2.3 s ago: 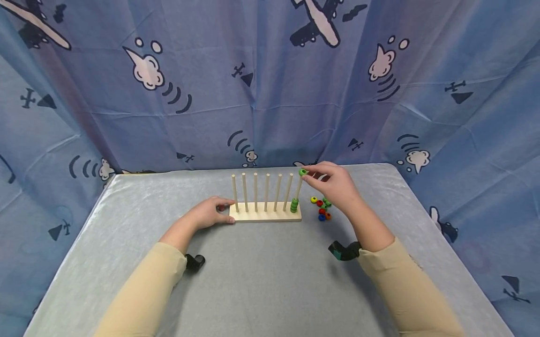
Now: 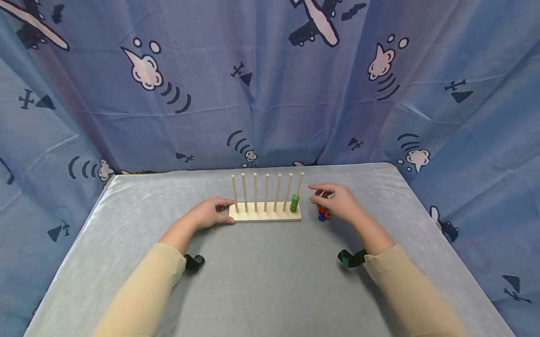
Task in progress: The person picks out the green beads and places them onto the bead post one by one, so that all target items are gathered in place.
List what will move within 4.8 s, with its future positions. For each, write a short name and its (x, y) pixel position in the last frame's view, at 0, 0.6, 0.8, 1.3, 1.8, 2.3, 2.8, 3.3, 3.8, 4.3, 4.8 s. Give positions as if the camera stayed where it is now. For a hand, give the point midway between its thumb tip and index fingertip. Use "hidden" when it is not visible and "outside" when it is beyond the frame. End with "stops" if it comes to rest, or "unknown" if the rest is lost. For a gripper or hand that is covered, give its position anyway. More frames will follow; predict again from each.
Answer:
green bead: (329, 203) (329, 203) (329, 203) (328, 203) (329, 202) (331, 200) (333, 197) (325, 186) (313, 174) (307, 171) (305, 171)
right hand: (318, 193) (341, 196) (338, 200) (337, 203) (338, 203) (340, 202) (341, 198) (332, 188) (320, 175) (315, 171) (312, 172)

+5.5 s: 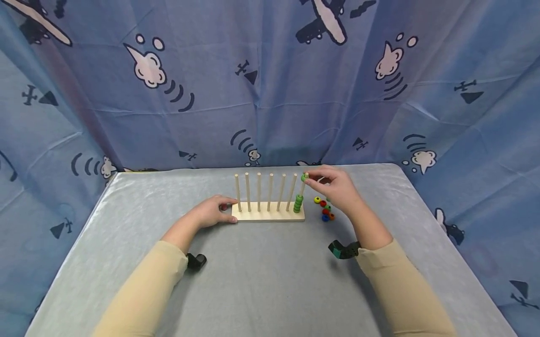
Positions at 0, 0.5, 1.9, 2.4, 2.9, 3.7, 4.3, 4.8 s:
green bead: (305, 177) (301, 190) (300, 195) stops
green bead: (328, 208) (328, 208) (328, 208) (328, 208) (328, 208) (329, 206) (332, 196) (330, 186)
right hand: (313, 178) (310, 190) (336, 196) (342, 206) (338, 207) (337, 208) (341, 199) (339, 187)

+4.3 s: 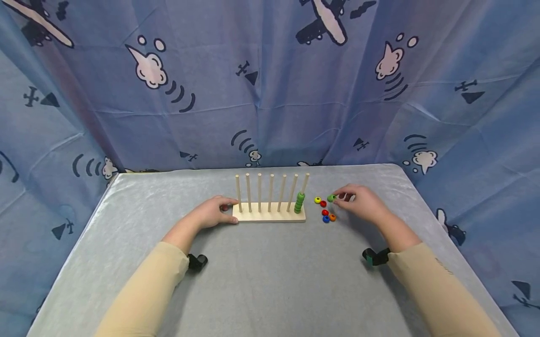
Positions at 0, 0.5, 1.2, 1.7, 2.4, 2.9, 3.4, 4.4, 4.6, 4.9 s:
green bead: (333, 197) (331, 186) (317, 172) (311, 173) (306, 176) (304, 185) (302, 192) stops
right hand: (342, 199) (339, 187) (326, 173) (320, 174) (316, 178) (314, 187) (313, 194) (337, 189) (342, 191) (341, 194)

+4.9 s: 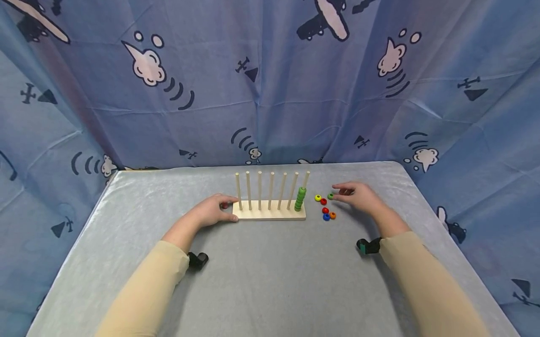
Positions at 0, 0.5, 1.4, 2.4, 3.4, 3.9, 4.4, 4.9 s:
green bead: (331, 197) (330, 196) (330, 193) (321, 169) (307, 172) (305, 177) (303, 185) (303, 186)
right hand: (342, 192) (339, 194) (339, 193) (329, 170) (317, 174) (315, 178) (312, 187) (312, 188)

